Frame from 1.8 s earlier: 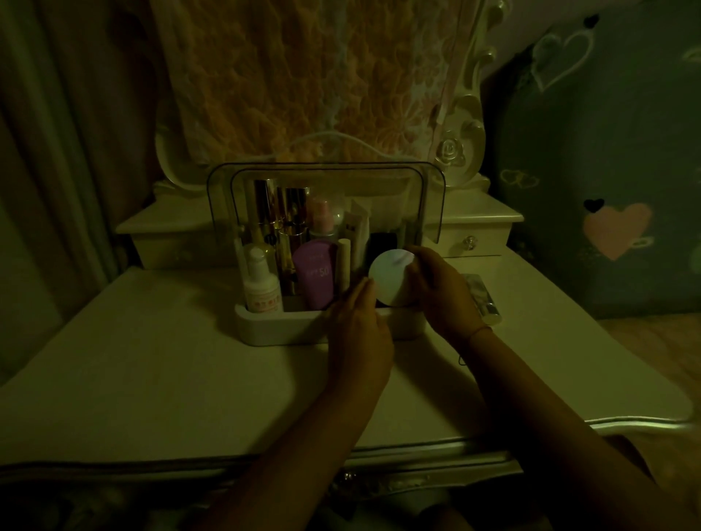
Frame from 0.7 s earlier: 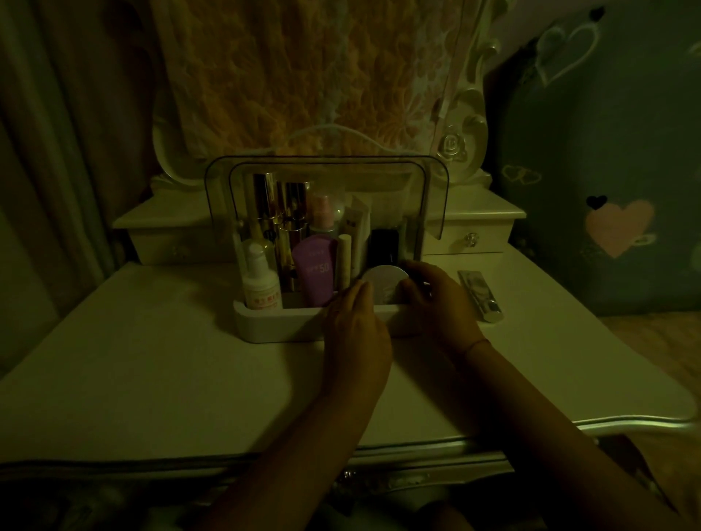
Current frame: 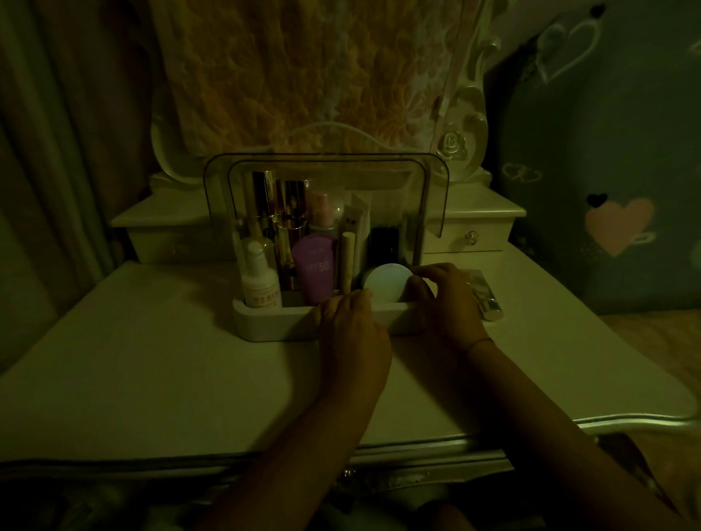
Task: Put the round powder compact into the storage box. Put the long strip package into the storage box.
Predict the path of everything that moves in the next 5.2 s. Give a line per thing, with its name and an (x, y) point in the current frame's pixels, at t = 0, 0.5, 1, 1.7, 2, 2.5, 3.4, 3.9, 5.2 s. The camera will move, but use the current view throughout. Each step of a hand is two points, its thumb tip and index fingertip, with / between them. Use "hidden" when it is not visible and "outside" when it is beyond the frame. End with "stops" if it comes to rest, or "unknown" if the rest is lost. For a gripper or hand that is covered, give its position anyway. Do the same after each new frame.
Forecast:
long shiny strip package: (482, 294) (482, 294) (482, 294) (484, 292) (475, 265) (366, 246) (348, 257) (346, 257) (356, 262)
left hand: (370, 315)/(365, 285) (368, 311)/(366, 284) (364, 311)/(364, 283) (380, 303)/(373, 284) (374, 304)/(365, 285) (337, 302)/(331, 273) (341, 308)/(338, 277) (342, 314)/(345, 284) (337, 313)/(341, 293)
right hand: (414, 277)/(411, 267) (411, 276)/(410, 269) (425, 268)/(424, 261) (478, 302)/(489, 309) (472, 268)/(468, 272) (365, 253)/(362, 257) (358, 280)/(361, 261) (352, 267)/(355, 264) (364, 273)/(364, 268)

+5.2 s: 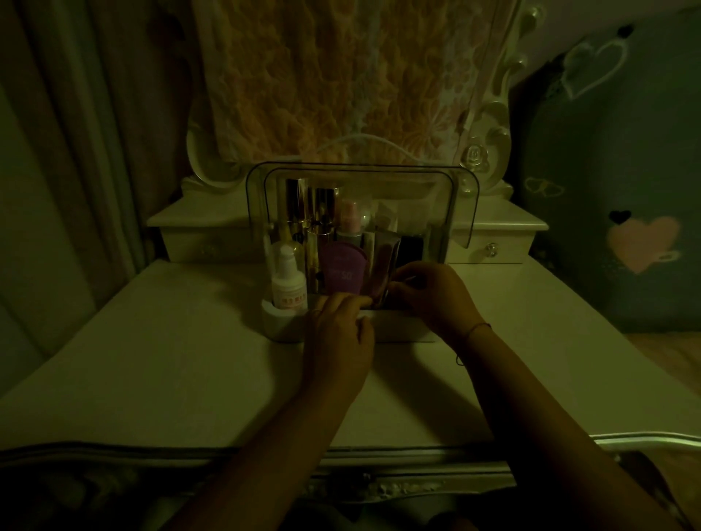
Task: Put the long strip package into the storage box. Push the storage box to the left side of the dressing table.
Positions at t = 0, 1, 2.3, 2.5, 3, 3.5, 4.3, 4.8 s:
left hand: (363, 317)/(367, 298) (361, 316)/(366, 301) (356, 314)/(366, 302) (355, 315)/(366, 303) (356, 315)/(366, 304) (356, 315)/(366, 304) (355, 305)/(361, 293) (248, 200)/(234, 186)
right hand: (389, 280)/(389, 275) (385, 271)/(386, 278) (406, 288)/(417, 275) (414, 286)/(415, 278) (430, 290)/(426, 269) (435, 293)/(439, 263) (446, 275)/(466, 236) (476, 172)/(457, 179)

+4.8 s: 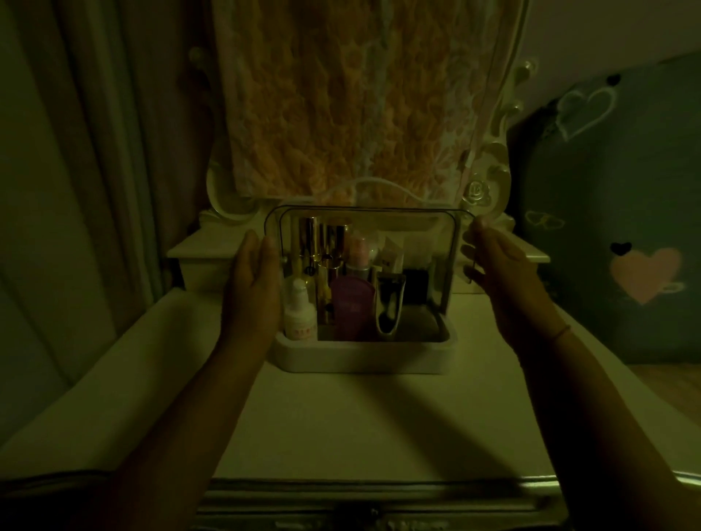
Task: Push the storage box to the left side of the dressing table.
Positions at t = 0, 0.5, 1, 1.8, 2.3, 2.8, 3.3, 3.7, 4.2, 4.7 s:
white cosmetics storage box with clear lid: (366, 291) (365, 289) (367, 289) (369, 289) (366, 288) (342, 285) (305, 281) (272, 279) (235, 278) (216, 279)
left hand: (267, 240)/(253, 225) (263, 277)/(267, 264) (289, 306)/(285, 289) (302, 324)/(287, 299) (303, 326)/(287, 298) (278, 324)/(266, 299) (241, 321)/(235, 296) (204, 318)/(200, 299) (164, 319)/(150, 289) (141, 320)/(132, 291)
right hand: (475, 216)/(458, 223) (478, 262)/(463, 257) (452, 314)/(456, 283) (438, 335)/(449, 294) (435, 338)/(445, 298) (408, 339)/(420, 300) (370, 330)/(383, 288) (335, 327)/(348, 287) (299, 324)/(313, 282) (277, 325)/(294, 284)

